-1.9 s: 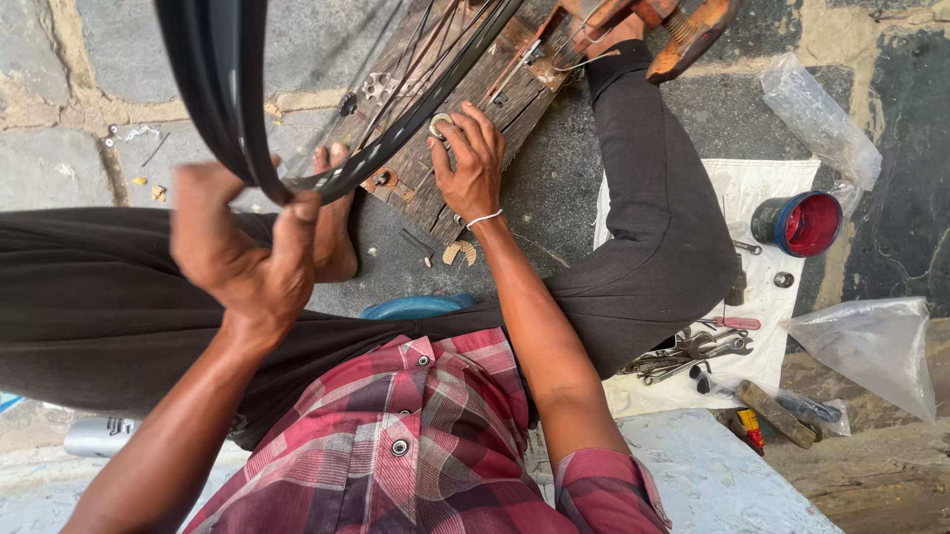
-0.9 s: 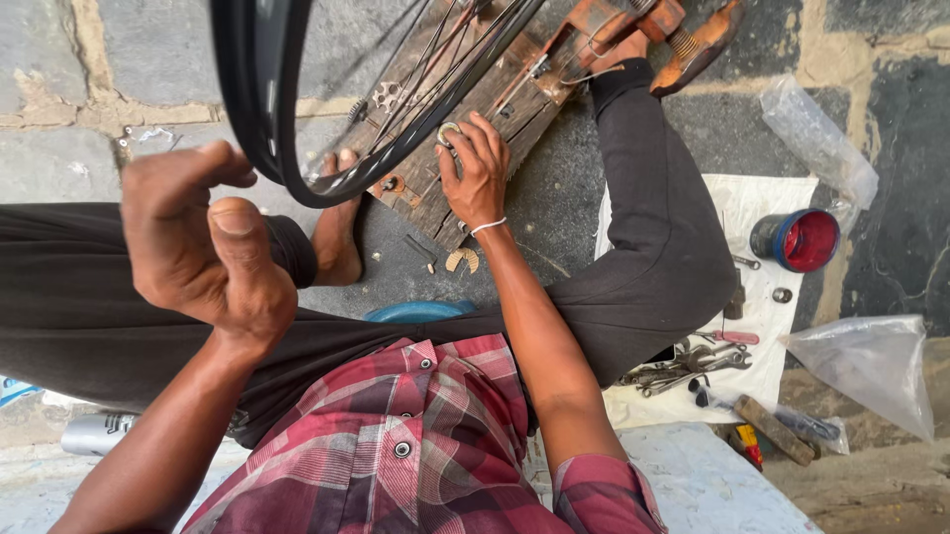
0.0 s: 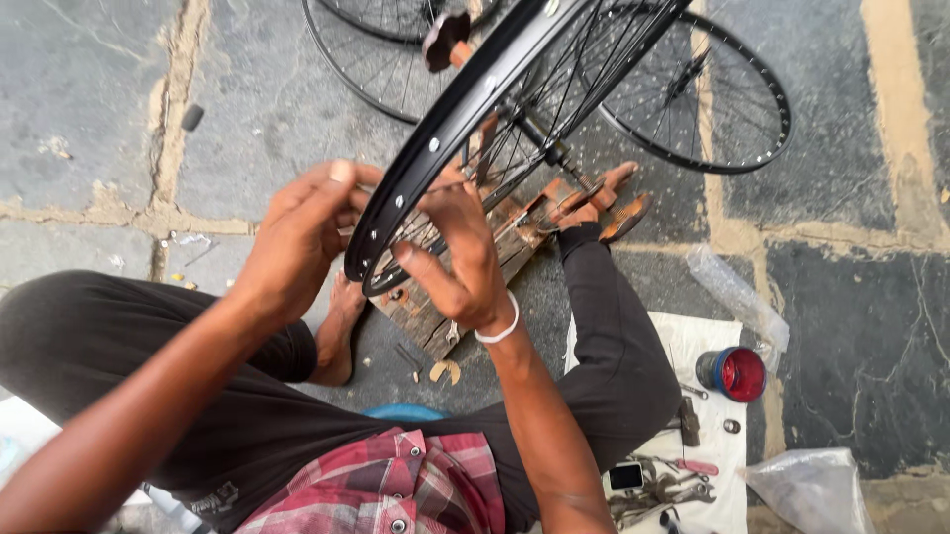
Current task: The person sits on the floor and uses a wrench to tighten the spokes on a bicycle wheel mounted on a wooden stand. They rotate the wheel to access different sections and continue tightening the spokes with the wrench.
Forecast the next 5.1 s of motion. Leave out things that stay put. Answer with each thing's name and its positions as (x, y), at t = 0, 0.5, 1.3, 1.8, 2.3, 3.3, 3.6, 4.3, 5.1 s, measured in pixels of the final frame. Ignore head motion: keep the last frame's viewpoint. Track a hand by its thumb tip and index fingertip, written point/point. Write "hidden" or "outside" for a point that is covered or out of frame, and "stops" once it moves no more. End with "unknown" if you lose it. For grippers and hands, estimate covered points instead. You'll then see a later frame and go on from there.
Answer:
black spoked bicycle wheel: (505, 126) (500, 137) (461, 161) (521, 113) (546, 160) (608, 71) (606, 79) stops
round metal spoke wrench: hidden hidden (390, 284) (428, 246) (594, 125) (482, 291) (467, 292) stops
left hand: (343, 173)/(379, 185) (396, 253)/(382, 254) (412, 278)/(368, 270) (393, 212)/(382, 256) outside (440, 199)/(417, 207) stops
right hand: (405, 248)/(401, 203) (391, 292)/(410, 267) (398, 288)/(409, 276) (409, 276)/(425, 241) (600, 141)/(597, 124) (490, 283)/(484, 288) (476, 279)/(472, 287) stops

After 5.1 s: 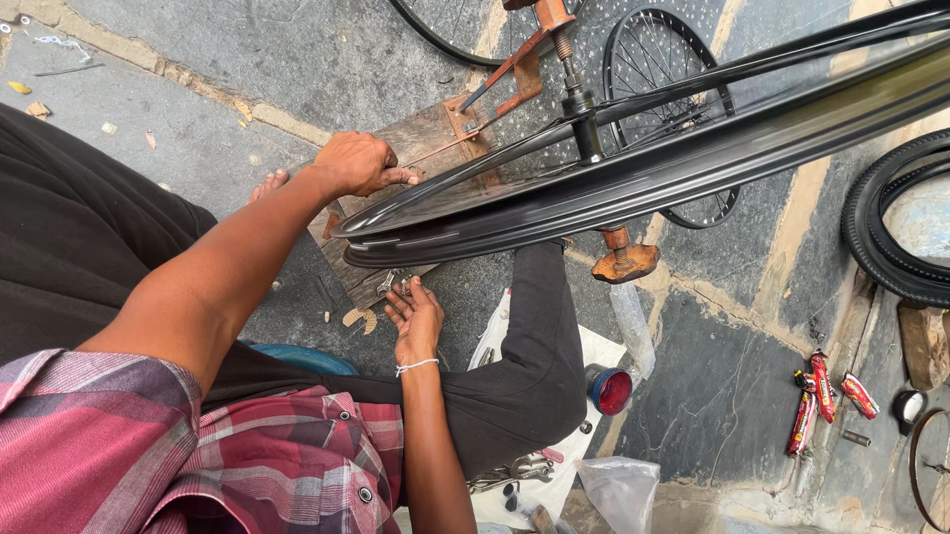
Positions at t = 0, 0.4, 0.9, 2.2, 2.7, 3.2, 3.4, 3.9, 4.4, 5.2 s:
black spoked bicycle wheel: (623, 156) (622, 156) (620, 149) (603, 148) (606, 145) (643, 152) (675, 186) (698, 221) (689, 208) (674, 209)
round metal spoke wrench: (404, 286) (363, 276) (355, 267) (355, 262) (353, 284) (449, 265) (527, 270) hidden hidden hidden
left hand: (416, 183)/(382, 177) (414, 182)/(378, 179) (409, 181)/(376, 175) (413, 174)/(381, 170) (412, 171)/(380, 167) (438, 97)/(424, 107) (478, 51)/(492, 66) (549, 293)/(554, 241) (542, 243)/(531, 234) (576, 230)/(569, 204)
right hand: (415, 281)/(408, 285) (350, 264)/(365, 257) (345, 238)/(359, 233) (349, 240)/(360, 229) (330, 264)/(353, 283) (430, 282)/(467, 262) (493, 258)/(526, 239) (559, 288)/(570, 206) (528, 276)/(534, 216) (559, 234)/(581, 212)

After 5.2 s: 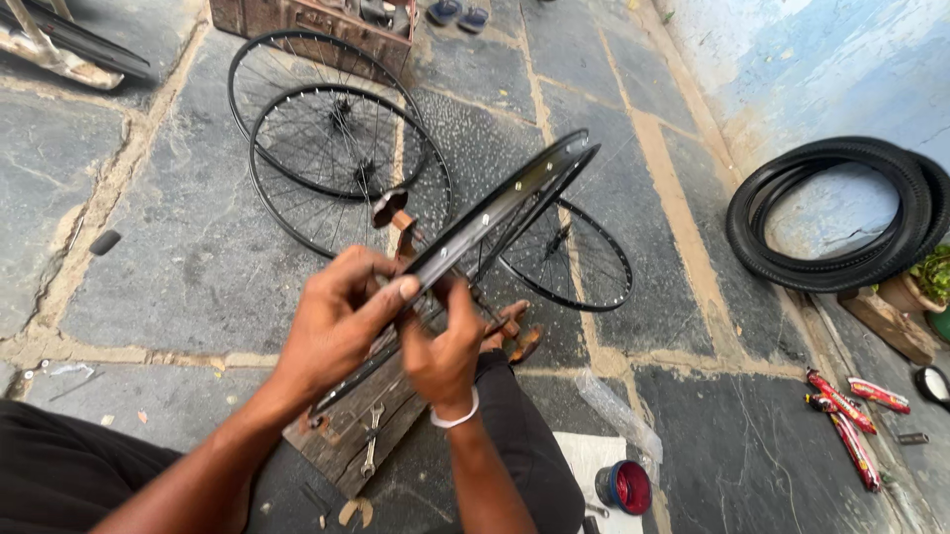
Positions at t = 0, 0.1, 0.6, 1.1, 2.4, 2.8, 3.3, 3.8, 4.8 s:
black spoked bicycle wheel: (460, 252) (451, 259) (489, 227) (382, 288) (278, 261) (282, 260) (289, 261) (320, 269) (408, 294)
left hand: (409, 287)/(407, 280) (413, 276)/(409, 268) (391, 256)/(404, 245) (201, 376)/(220, 389) (256, 437)/(261, 450) (259, 435)/(263, 448) (272, 432)/(267, 422) (309, 422)/(296, 403) (348, 349)/(339, 334)
right hand: (407, 297)/(417, 281) (424, 291)/(422, 283) (462, 342)/(456, 345) (353, 390)/(367, 420) (341, 383)/(358, 411) (340, 382)/(354, 412) (338, 382)/(351, 412) (337, 383)/(353, 411) (345, 380)/(357, 410)

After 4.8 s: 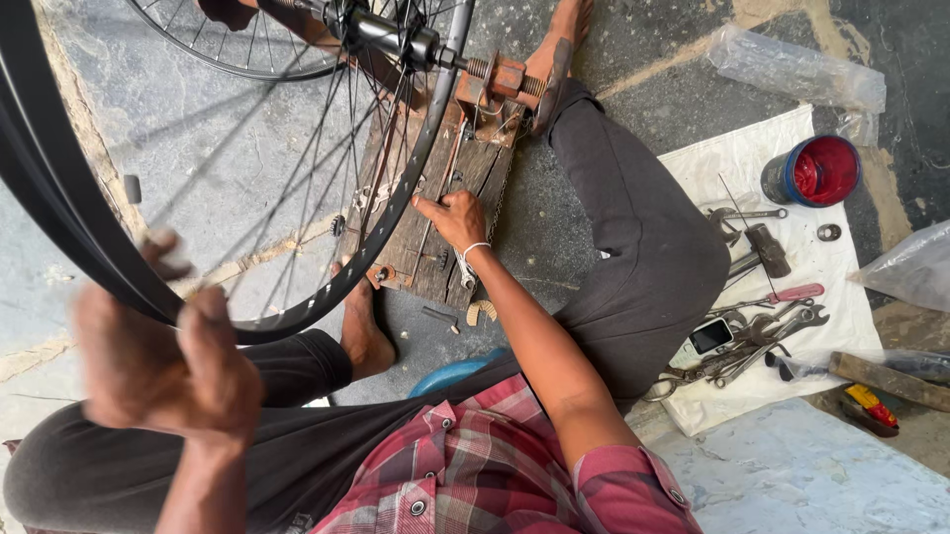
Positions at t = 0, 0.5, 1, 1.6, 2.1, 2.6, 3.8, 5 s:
black spoked bicycle wheel: (252, 133) (246, 141) (234, 142) (297, 60) (249, 53) (231, 51) (153, 62) (281, 91)
round metal spoke wrench: hidden hidden hidden (219, 229) (204, 235) (195, 253) hidden (452, 156)
left hand: (191, 282)/(173, 265) (347, 299)/(329, 276) (272, 330)/(255, 315) (257, 306)/(167, 247) (209, 313)/(138, 221) (208, 328)/(163, 250) (80, 41)/outside (173, 271)/(205, 257)
right hand: (417, 202)/(446, 225) (417, 203)/(447, 225) (411, 218)/(444, 232) (231, 262)/(215, 211) (198, 269)/(197, 203) (203, 287)/(148, 228) (119, 50)/outside (448, 185)/(466, 170)

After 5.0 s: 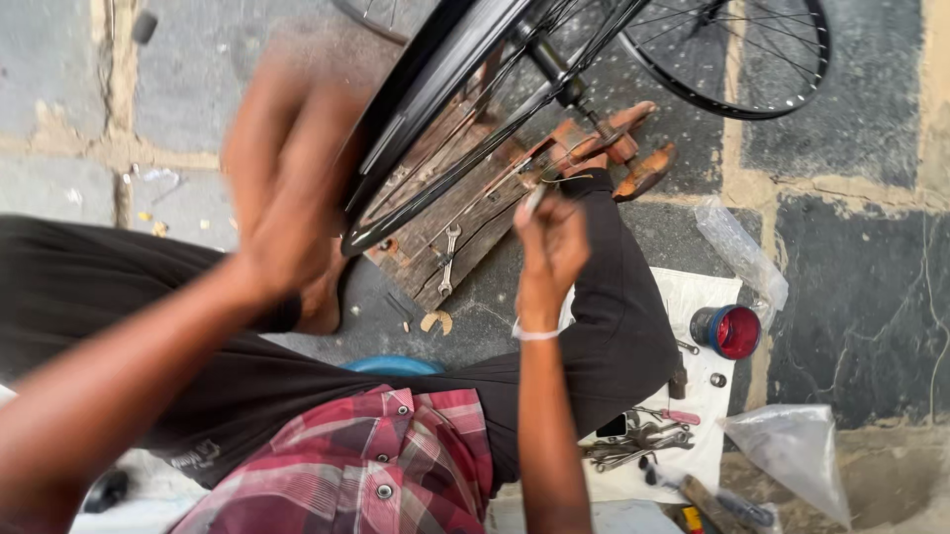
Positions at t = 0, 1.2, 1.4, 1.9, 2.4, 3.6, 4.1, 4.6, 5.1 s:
black spoked bicycle wheel: (482, 96) (406, 174) (389, 183) (375, 185) (389, 176) (536, 52) (528, 77) (528, 70) (530, 69)
round metal spoke wrench: (534, 197) (432, 236) (432, 235) (432, 236) (433, 235) (467, 147) (474, 143) (473, 150) (535, 106)
left hand: (311, 174)/(329, 175) (360, 286)/(368, 296) (367, 290)/(373, 301) (375, 292)/(378, 301) (375, 267)/(359, 244) (425, 204)/(399, 123) (439, 191)/(422, 127) (449, 188)/(444, 116) (489, 137)/(486, 62)
right hand: (522, 216)/(537, 212) (425, 245)/(431, 235) (425, 247)/(431, 237) (425, 246)/(432, 238) (427, 245)/(434, 236) (442, 150)/(447, 118) (451, 157)/(462, 109) (457, 163)/(472, 116) (487, 108)/(504, 76)

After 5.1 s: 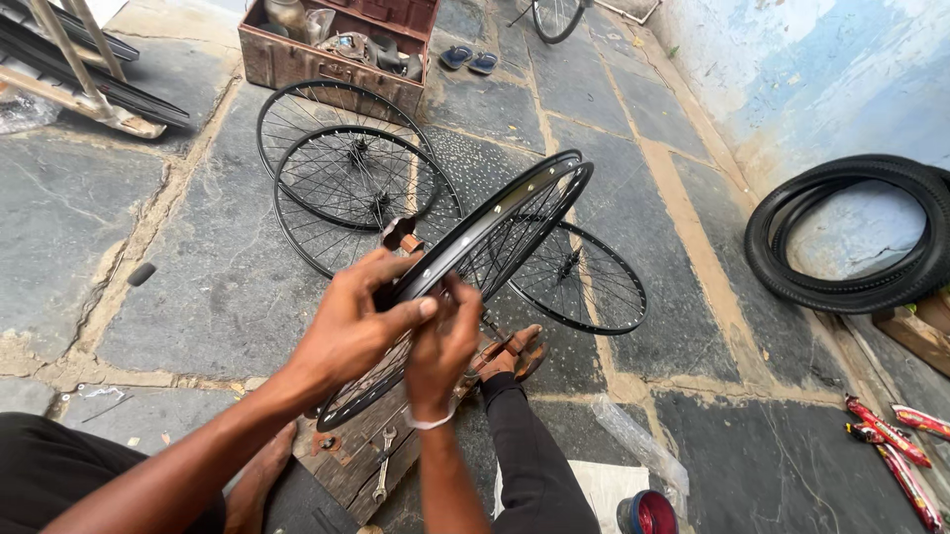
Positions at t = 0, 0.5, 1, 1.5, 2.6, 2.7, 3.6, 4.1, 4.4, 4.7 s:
black spoked bicycle wheel: (457, 274) (435, 322) (372, 344) (356, 373) (338, 385) (339, 384) (341, 376) (350, 368) (354, 348) (373, 319)
round metal spoke wrench: (460, 298) (492, 279) (422, 361) (371, 421) (375, 411) stops
left hand: (434, 307)/(433, 269) (504, 238)/(495, 203) (250, 391)/(255, 394) (320, 481)/(318, 492) (336, 484)/(329, 495) (336, 484)/(329, 495) (336, 441)/(316, 422) (332, 423)/(323, 406) (318, 392)/(301, 372) (343, 347)/(335, 308)
right hand: (431, 295)/(441, 279) (495, 286)/(496, 285) (369, 470)/(369, 473) (363, 433)/(371, 421) (369, 420)/(374, 412) stops

